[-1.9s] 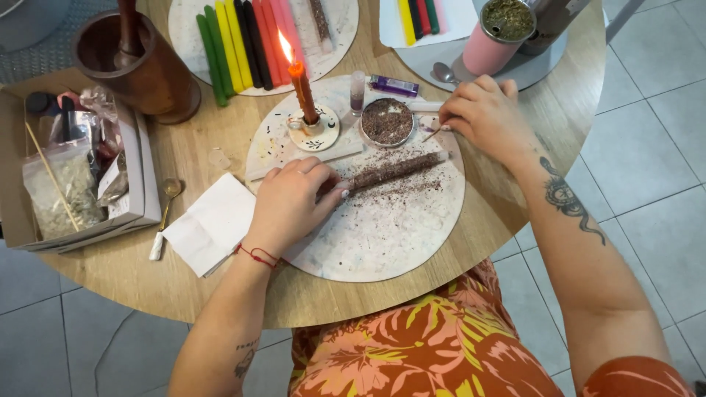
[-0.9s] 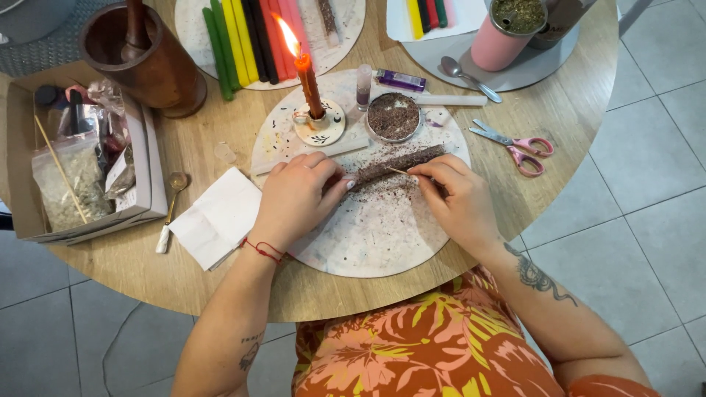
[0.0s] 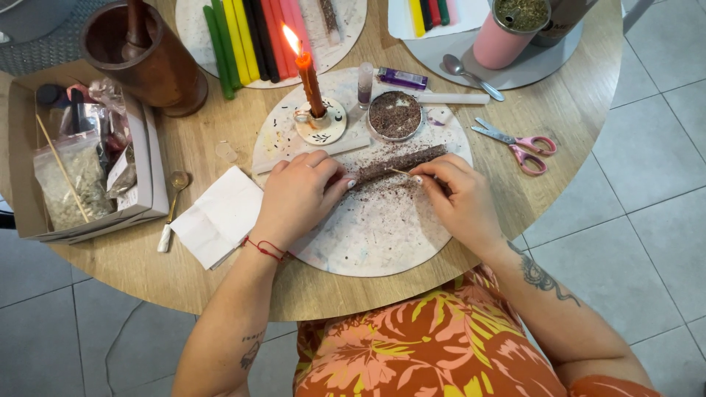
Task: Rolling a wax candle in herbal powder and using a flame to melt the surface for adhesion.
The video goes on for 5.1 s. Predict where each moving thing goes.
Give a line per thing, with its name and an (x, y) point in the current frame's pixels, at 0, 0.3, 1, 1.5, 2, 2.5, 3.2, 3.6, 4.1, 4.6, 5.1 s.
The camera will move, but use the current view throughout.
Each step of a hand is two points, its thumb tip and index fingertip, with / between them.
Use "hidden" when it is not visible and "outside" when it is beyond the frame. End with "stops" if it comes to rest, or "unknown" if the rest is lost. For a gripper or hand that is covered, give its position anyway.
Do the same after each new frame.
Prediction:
herb-coated candle: (390, 165) (391, 166) (390, 165) (398, 166) (397, 168) (397, 174) (398, 173) (394, 173) (362, 178) stops
thin wooden stick: (404, 172) (400, 170) (430, 157) (449, 124) (463, 121) (473, 118) stops
left hand: (348, 180)/(341, 175) (348, 181)/(340, 175) (345, 181)/(340, 174) (346, 186)/(339, 176) (345, 190)/(339, 177) (342, 194)/(342, 179) (349, 193)/(340, 184) (347, 187)/(336, 179) stops
right hand: (421, 176)/(414, 173) (417, 175)/(412, 172) (443, 159)/(438, 157) (461, 125)/(456, 123) (481, 126)/(469, 124) (462, 160)/(460, 151) (419, 117)/(415, 102) (397, 109)/(402, 104) (360, 168)/(365, 163) stops

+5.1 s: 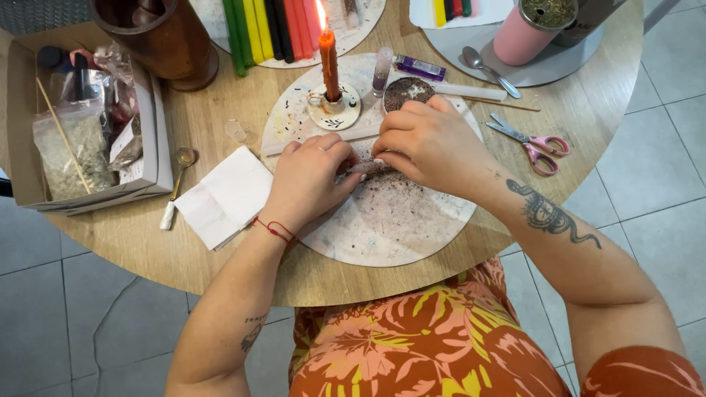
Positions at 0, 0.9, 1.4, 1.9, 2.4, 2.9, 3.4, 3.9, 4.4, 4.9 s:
herb-coated candle: (375, 167) (394, 165) (401, 164) (404, 163) (405, 163) stops
right hand: (380, 154)/(385, 151) (403, 153)/(408, 147) (410, 152)/(417, 149) (417, 152)/(423, 149) (426, 155)/(431, 149) (432, 153)/(437, 148) (411, 111)/(403, 90) (424, 109)/(423, 110) (442, 146)/(450, 141) (443, 147)/(450, 144)

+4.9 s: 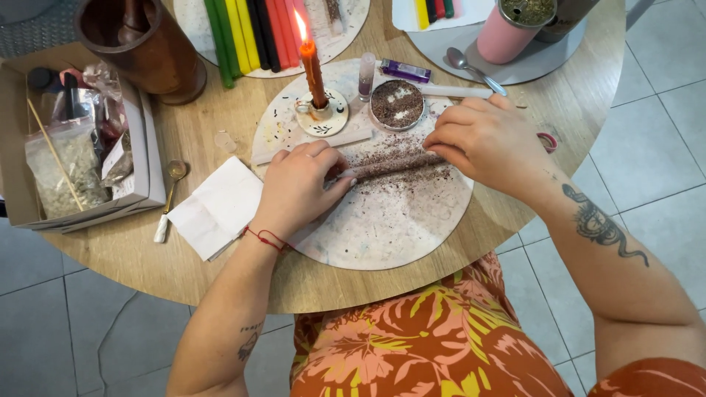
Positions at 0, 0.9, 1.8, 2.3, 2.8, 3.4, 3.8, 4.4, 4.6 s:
right hand: (429, 148)/(435, 144) (451, 146)/(456, 141) (459, 147)/(463, 140) (397, 156)/(406, 153) (398, 155)/(406, 149) (424, 147)/(432, 143) (451, 144)/(456, 139) (455, 145)/(461, 140) (457, 147)/(461, 141)

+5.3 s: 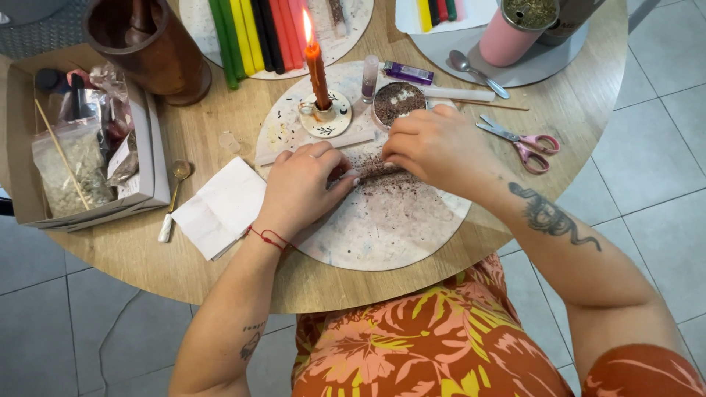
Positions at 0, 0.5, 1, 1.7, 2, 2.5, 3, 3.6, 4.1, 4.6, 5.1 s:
herb-coated candle: (377, 169) (356, 173) (354, 174) (367, 171) (395, 166) (402, 164) (402, 164) (400, 164) stops
plain white candle: (458, 94) (458, 94) (458, 94) (458, 94) (458, 94) (458, 94) (468, 93) (415, 48) (321, 36) (324, 39) (399, 67)
right hand: (387, 160)/(392, 153) (362, 165)/(369, 160) (362, 164)/(370, 160) (381, 161)/(386, 156) (409, 156)/(415, 150) (438, 95)/(460, 89) (493, 96)/(491, 85) (433, 60)/(423, 41) (358, 37)/(361, 32) (361, 40)/(356, 41) (418, 81)/(425, 60)

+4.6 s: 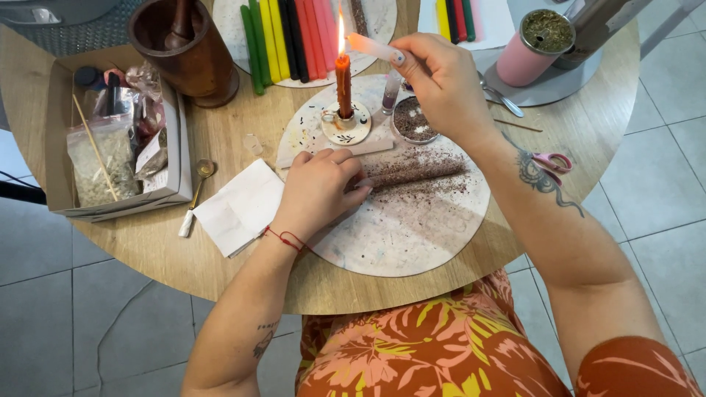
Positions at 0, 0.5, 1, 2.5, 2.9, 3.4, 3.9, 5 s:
plain white candle: (384, 52) (450, 80) (517, 140) (517, 141) (516, 139) (518, 138) (518, 135) (515, 132)
right hand: (392, 55)/(386, 56) (442, 96)/(450, 77) (526, 142)/(517, 135) (529, 127)/(508, 136) (531, 127)/(510, 135) (532, 125)/(511, 135) (536, 122)/(511, 134) (535, 119)/(511, 131)

